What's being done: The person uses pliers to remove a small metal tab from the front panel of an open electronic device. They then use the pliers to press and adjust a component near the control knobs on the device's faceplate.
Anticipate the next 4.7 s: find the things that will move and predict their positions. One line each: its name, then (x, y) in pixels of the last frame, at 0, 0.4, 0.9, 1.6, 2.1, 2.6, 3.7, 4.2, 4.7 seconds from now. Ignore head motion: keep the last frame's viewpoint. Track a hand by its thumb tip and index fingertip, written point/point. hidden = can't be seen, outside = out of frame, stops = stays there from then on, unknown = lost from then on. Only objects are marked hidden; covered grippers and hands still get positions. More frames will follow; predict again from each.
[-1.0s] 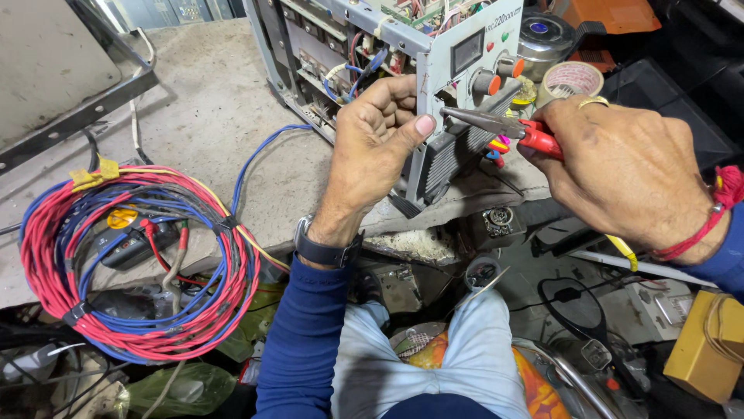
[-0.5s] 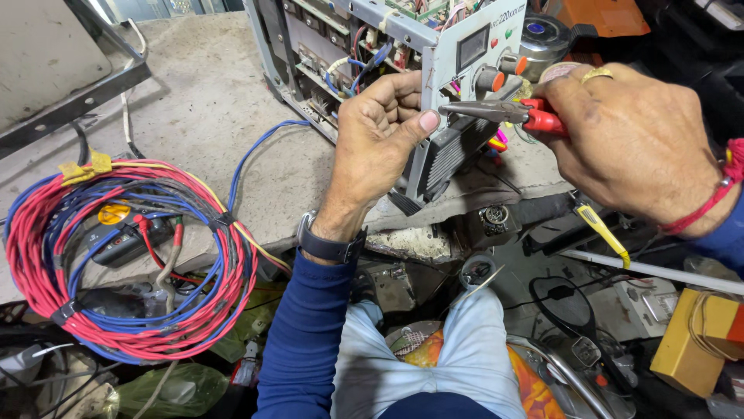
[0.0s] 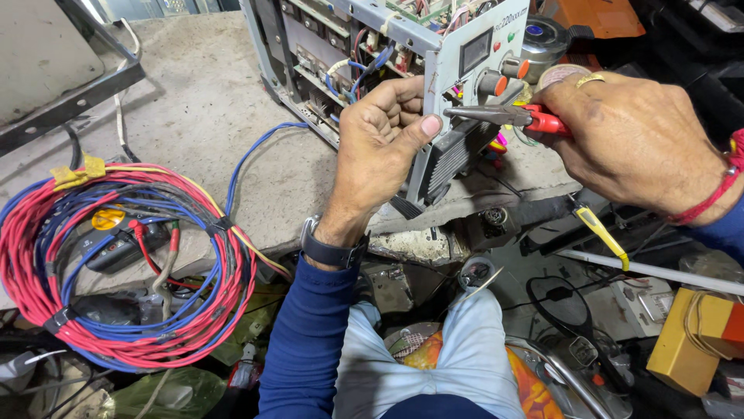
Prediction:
red-handled needle-nose pliers: (525, 118) (523, 118) (525, 117) (527, 122) (520, 140) (581, 178) hidden hidden hidden
left hand: (439, 119)/(436, 81) (435, 117)/(432, 78) (438, 119)/(434, 79) (433, 120)/(429, 82) (431, 114)/(427, 86) (420, 117)/(420, 83) (371, 300)/(367, 295) (394, 245)/(383, 249) (396, 235)/(386, 237)
right hand: (557, 129)/(554, 107) (548, 139)/(552, 115) (506, 152)/(545, 114) (519, 157)/(545, 125) (530, 191)/(559, 157) (570, 231)/(600, 185) (408, 339)/(413, 328) (496, 367)/(495, 358) (504, 343)/(505, 334)

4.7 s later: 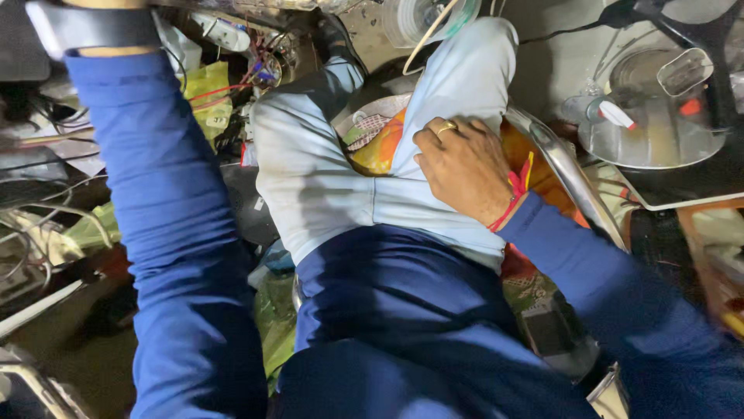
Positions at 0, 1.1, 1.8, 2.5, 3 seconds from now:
right hand: (419, 162)/(424, 148) (416, 177)/(420, 161) (418, 172)/(420, 154) outside outside

